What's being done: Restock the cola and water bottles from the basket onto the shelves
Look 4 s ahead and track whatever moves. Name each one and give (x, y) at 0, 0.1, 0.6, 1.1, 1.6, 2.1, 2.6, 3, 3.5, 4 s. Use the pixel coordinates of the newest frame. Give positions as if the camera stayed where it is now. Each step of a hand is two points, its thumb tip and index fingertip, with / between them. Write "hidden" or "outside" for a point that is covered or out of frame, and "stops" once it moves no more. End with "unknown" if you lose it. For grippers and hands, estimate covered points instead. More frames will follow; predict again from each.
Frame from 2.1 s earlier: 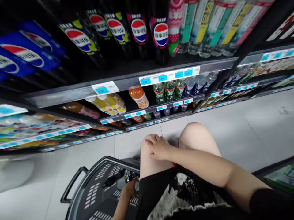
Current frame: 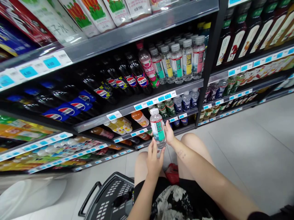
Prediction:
clear water bottle with teal label: (158, 128) (158, 128) (159, 129) (147, 145) (137, 114) (160, 73) (161, 70) (158, 69) stops
left hand: (163, 149)/(155, 139) (163, 149)/(155, 139) (164, 148)/(156, 139) (160, 148)/(154, 146) (156, 120)/(148, 118) (175, 85)/(164, 79) (168, 84)/(159, 75) (166, 82)/(156, 75) stops
right hand: (166, 118)/(151, 129) (166, 118)/(152, 130) (167, 118)/(152, 127) (144, 138)/(146, 141) (164, 126)/(157, 120) (147, 141)/(139, 128) (149, 128)/(139, 125) (150, 124)/(143, 123) (153, 122)/(148, 121) (151, 122)/(147, 120)

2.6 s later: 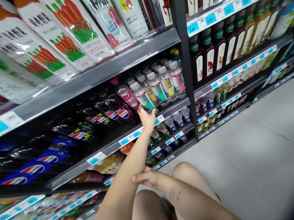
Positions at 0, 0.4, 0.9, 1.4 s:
right hand: (132, 182)/(125, 172) (135, 172)/(130, 166) (139, 168)/(136, 161) (138, 167)/(134, 161)

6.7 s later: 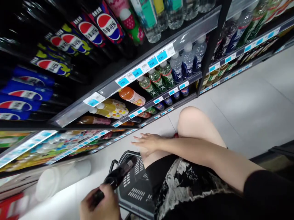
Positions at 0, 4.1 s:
black Pepsi cola bottle with pink-accented label: (117, 176) (143, 160)
left hand: (106, 186)/(99, 189) (127, 133)/(124, 121)

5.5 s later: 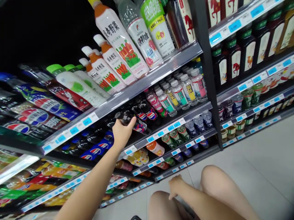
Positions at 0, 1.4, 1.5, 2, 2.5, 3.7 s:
black Pepsi cola bottle with pink-accented label: (134, 123) (140, 119) (140, 119) (140, 119) (139, 118) (145, 114)
left hand: (135, 118)/(128, 118) (131, 110)/(132, 112) (131, 110)/(132, 112) (131, 110)/(133, 112) (135, 120)/(141, 122) outside
right hand: (171, 201)/(168, 190) (173, 204)/(171, 186) (173, 206)/(171, 189) (175, 208)/(172, 191) (174, 209)/(171, 191) (170, 218)/(170, 198)

